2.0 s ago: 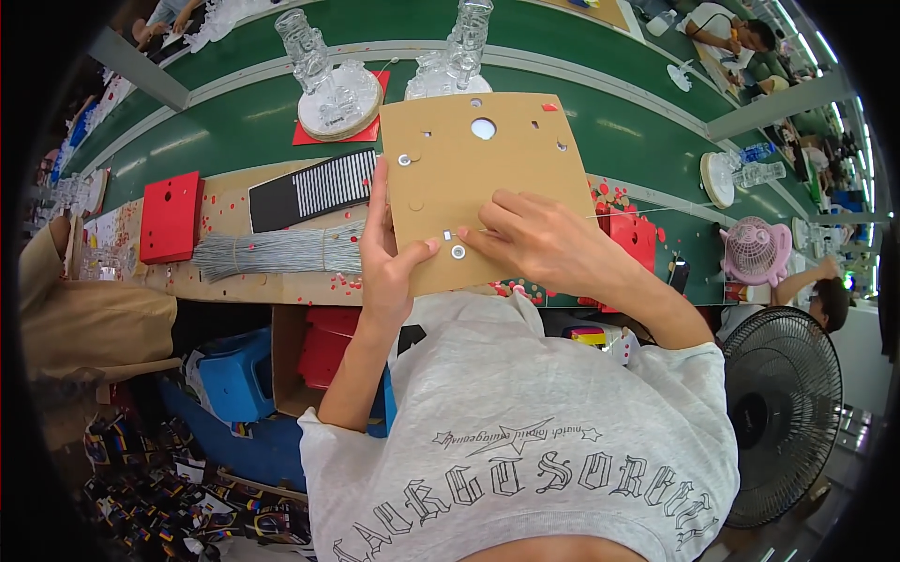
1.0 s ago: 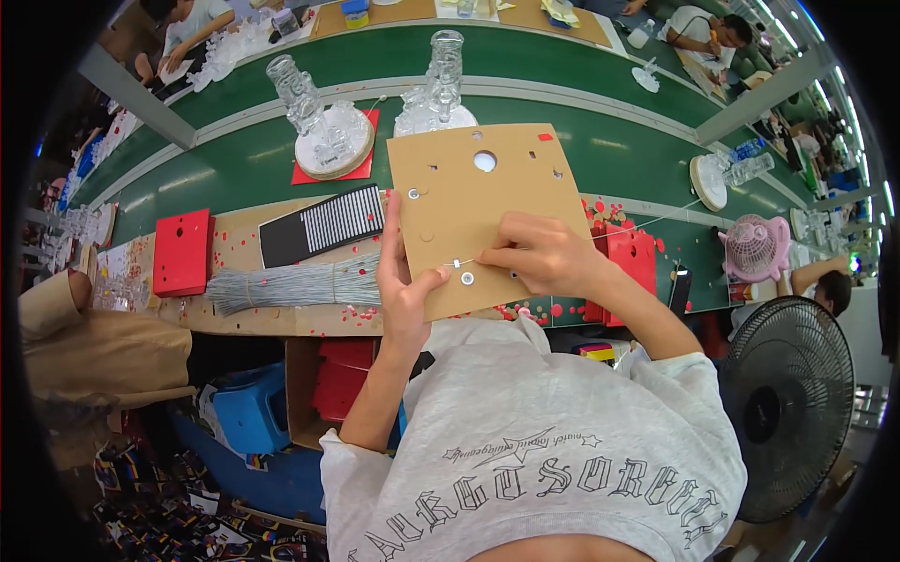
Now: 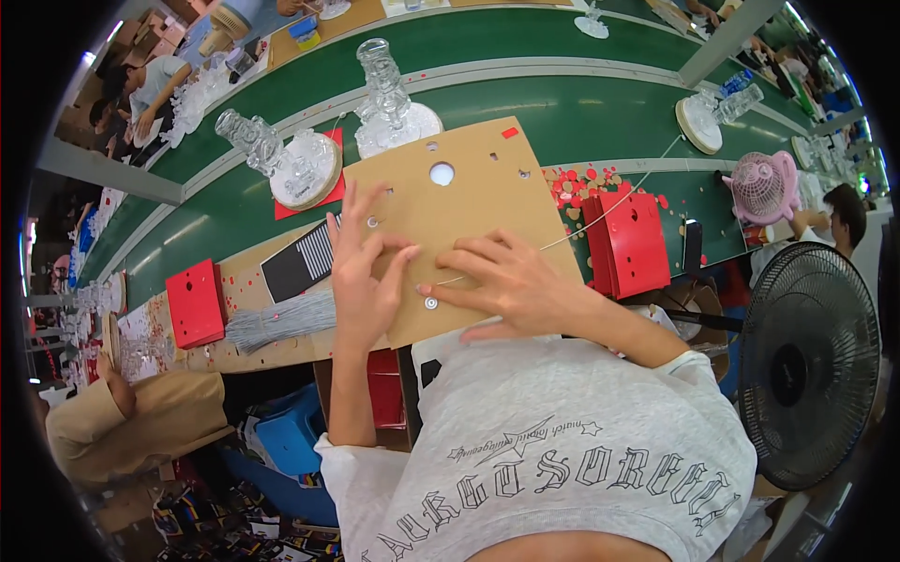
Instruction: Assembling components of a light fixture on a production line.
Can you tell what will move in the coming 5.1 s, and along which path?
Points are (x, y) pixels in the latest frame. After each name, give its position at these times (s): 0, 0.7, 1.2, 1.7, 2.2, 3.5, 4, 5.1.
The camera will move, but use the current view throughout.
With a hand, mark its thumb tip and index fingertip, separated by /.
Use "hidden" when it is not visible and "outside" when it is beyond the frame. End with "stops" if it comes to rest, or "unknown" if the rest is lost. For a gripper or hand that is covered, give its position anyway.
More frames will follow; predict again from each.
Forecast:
red and brown cardboard panel: (461, 229) (486, 254) (484, 254) (488, 255) (491, 255) (513, 264) (523, 261) (539, 261)
thin silver tie wire: (584, 228) (595, 273) (594, 286) (603, 284) (610, 282) (625, 209) (618, 221) (631, 265)
left hand: (405, 253)/(403, 242) (482, 270)/(515, 212) (488, 265)/(512, 207) (492, 266)/(513, 214) (499, 268)/(526, 215) (517, 220)/(515, 210) (439, 214)/(430, 200) (475, 232)/(449, 171)
right hand: (474, 336)/(433, 294) (591, 127)/(575, 109) (572, 220)/(537, 205) (565, 225)/(536, 203) (575, 231)/(549, 205) (567, 244)/(560, 229) (511, 226)/(486, 215) (540, 242)/(498, 214)

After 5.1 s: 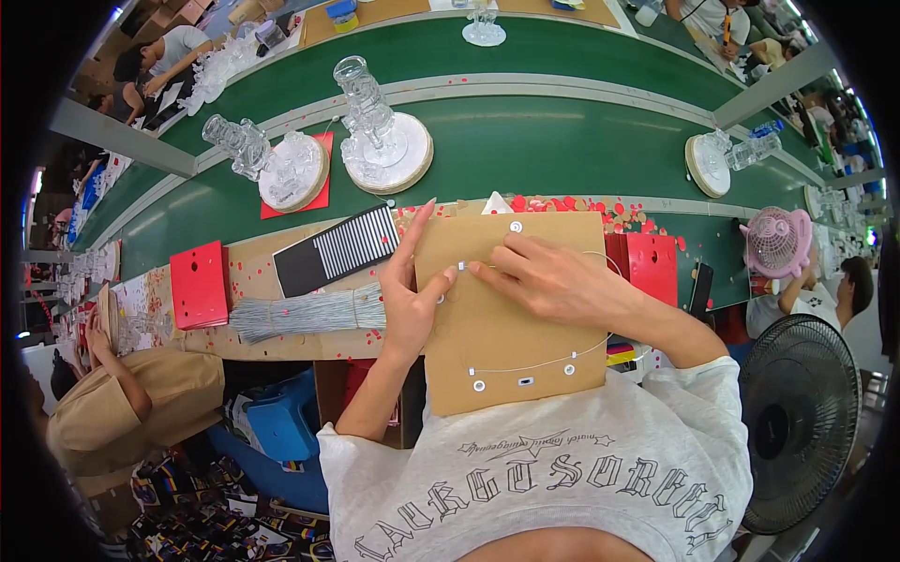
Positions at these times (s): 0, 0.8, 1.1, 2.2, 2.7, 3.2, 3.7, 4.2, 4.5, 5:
red and brown cardboard panel: (512, 315) (520, 312) (526, 309) (505, 273) (511, 267) (530, 255) (527, 317) (540, 302) (542, 298) (549, 294)
thin silver tie wire: (610, 334) (614, 331) (610, 334) (575, 262) (571, 222) (530, 297) (541, 372) (551, 368) (535, 373) (539, 366)
left hand: (450, 275)/(431, 204) (457, 278)/(428, 199) (461, 269)/(449, 219) (425, 236)/(432, 233) (441, 244)/(447, 245) (469, 256)/(445, 218) (517, 259)/(508, 251) (507, 262)/(504, 253) (504, 259)/(501, 254) (501, 255)/(500, 250)
right hand: (519, 292)/(475, 261) (531, 284)/(502, 259) (524, 281)/(501, 261) (567, 313)/(584, 278) (569, 299)/(584, 244) (486, 196)/(472, 156) (572, 239)/(557, 207) (565, 235)/(561, 226) (554, 239)/(540, 229) (528, 254)/(526, 245)

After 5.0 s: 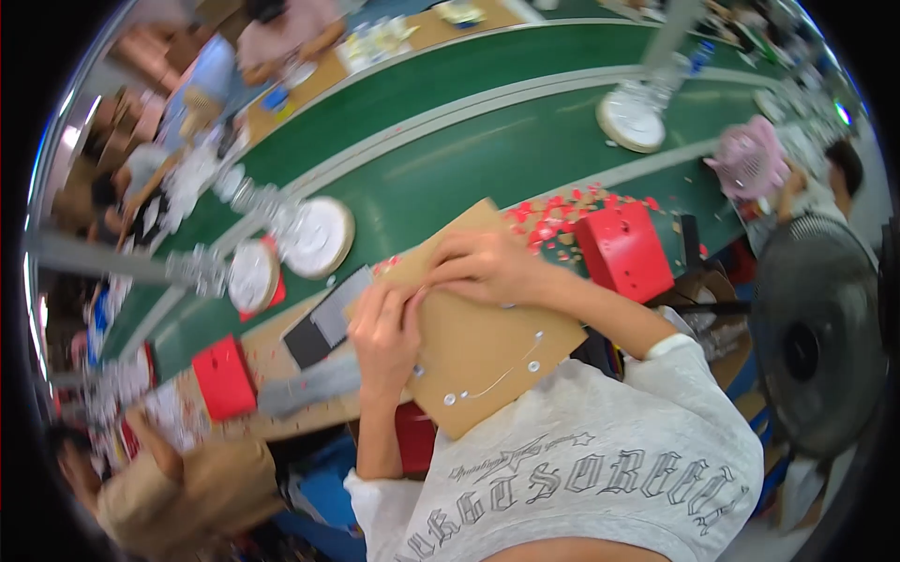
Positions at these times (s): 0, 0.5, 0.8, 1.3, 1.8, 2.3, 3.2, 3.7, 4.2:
red and brown cardboard panel: (471, 318) (480, 333) (481, 334) (474, 333) (484, 330) (478, 325) stops
thin silver tie wire: (485, 389) (445, 389) (436, 389) (437, 385) (458, 387) (483, 389) (477, 390) stops
left hand: (413, 298)/(406, 295) (402, 299)/(391, 299) (396, 298)/(390, 297) (404, 304)/(405, 293) (446, 308)/(434, 297) (417, 305)/(442, 272) (419, 301)/(438, 275) (419, 302)/(438, 278) (424, 306)/(444, 280)
right hand: (438, 288)/(430, 281) (419, 299)/(420, 294) (415, 297)/(418, 291) (416, 288)/(412, 285) (434, 282)/(429, 272) (454, 296)/(453, 280) (461, 283)/(459, 276) (472, 286)/(462, 276) (459, 280)/(455, 269)

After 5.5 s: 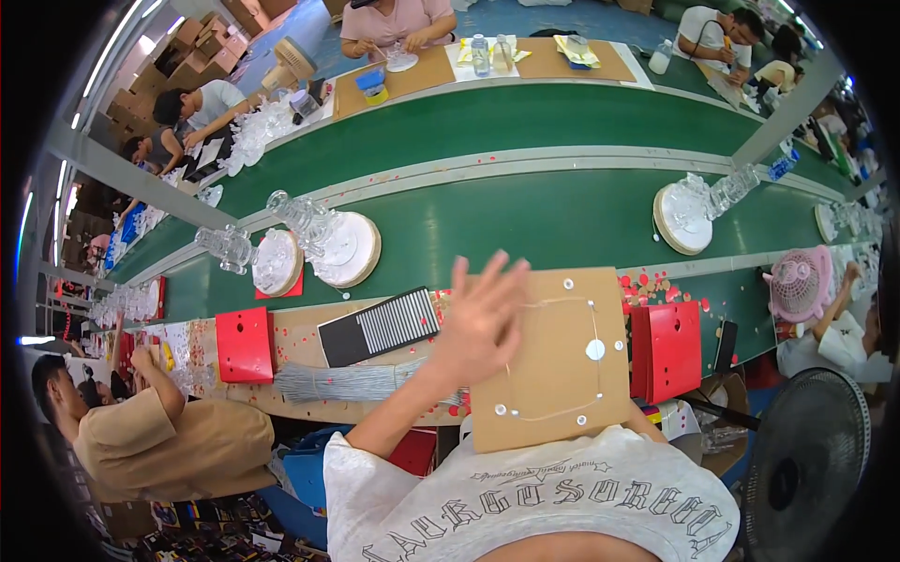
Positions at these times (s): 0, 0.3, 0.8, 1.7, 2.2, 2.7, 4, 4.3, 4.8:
red and brown cardboard panel: (548, 358) (562, 256) (563, 241) stops
thin silver tie wire: (541, 417) (543, 173) hidden hidden hidden hidden hidden hidden hidden
clear lamp with round white base: hidden (617, 227) (585, 207) (572, 219) stops
clear lamp with round white base: (696, 211) (696, 211) (696, 211) (715, 235) (471, 380) (451, 350) (539, 324) (540, 320) (548, 326)
red and brown cardboard panel: hidden hidden hidden hidden hidden hidden (694, 374) (679, 344) (720, 312)
left hand: (501, 318)/(518, 288) (314, 293)/(313, 274) (326, 334)/(321, 318) (488, 329)/(506, 322) (460, 379)/(498, 354) (383, 378)/(395, 353) (476, 361)/(483, 383) (470, 357)/(478, 389) (478, 359)/(486, 393)
right hand: (574, 317)/(580, 286) (589, 285)/(596, 248) (575, 206)/(577, 207) (733, 221)/(737, 193) (625, 403)/(629, 375) (518, 357)/(520, 327) (528, 399)/(541, 365) (644, 345)/(679, 328) (732, 335)/(732, 332)

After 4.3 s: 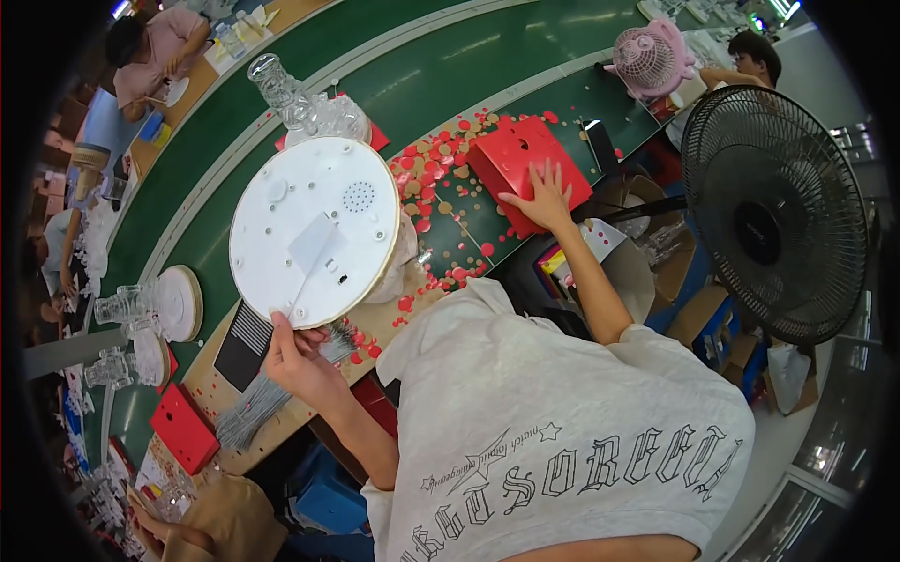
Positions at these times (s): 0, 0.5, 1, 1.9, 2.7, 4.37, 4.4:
clear lamp with round white base: (318, 232) (318, 232) (370, 292) (281, 191) stops
red and brown cardboard panel: (534, 169) (549, 105) (315, 222) (307, 248) (314, 242) (310, 226) (309, 227)
left hand: (270, 315)/(301, 342) (280, 311)/(311, 340) (255, 344)/(314, 326) (293, 300)/(240, 272) (290, 265)/(257, 229) (382, 270)/(331, 203) (383, 269)/(331, 202)
right hand: (499, 194)/(530, 157) (581, 121)/(582, 120) (400, 144)/(386, 135) (403, 194)/(403, 144) (361, 192)/(333, 144) (409, 225)/(390, 212) (402, 213)/(385, 200)

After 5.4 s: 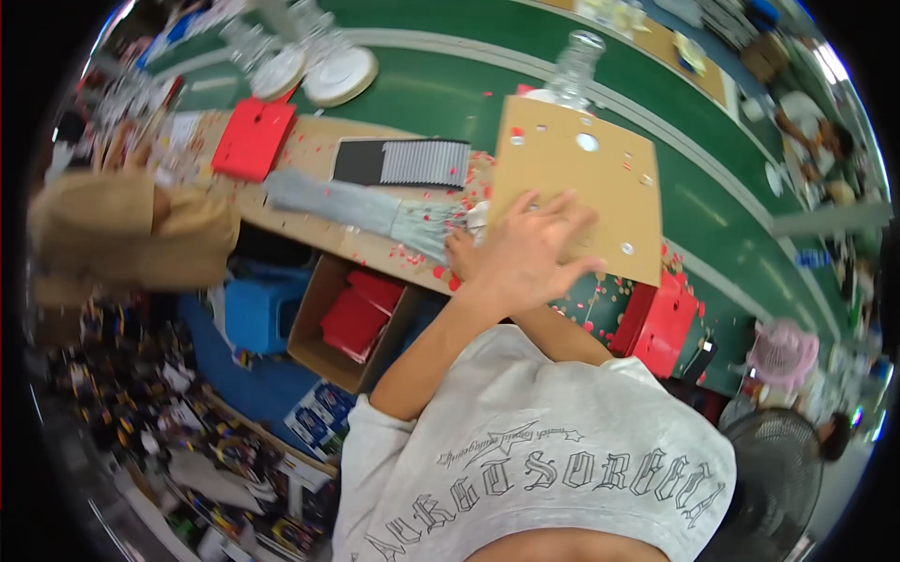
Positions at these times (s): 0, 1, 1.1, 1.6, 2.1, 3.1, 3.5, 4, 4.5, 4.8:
thin silver tie wire: hidden (744, 299) (743, 293) (739, 262) (745, 241) (741, 256) (736, 285) (740, 302) (741, 302) (597, 231)
left hand: (590, 261)/(592, 209) (545, 247)/(544, 230) (556, 255)/(552, 231) (554, 264)/(606, 225) (553, 273)/(610, 237) (548, 273)/(605, 242) (549, 271)/(603, 233) (591, 242)/(605, 199) (589, 231)/(598, 224) (571, 219)/(569, 215)
right hand: (451, 245)/(457, 235) (804, 323)/(805, 309) (827, 341)/(832, 324) (644, 248)/(633, 230) (647, 255)/(633, 234) (640, 262)/(632, 238) (642, 258)/(639, 238) (625, 256)/(629, 247) (583, 279)/(612, 217) (590, 281)/(612, 218)

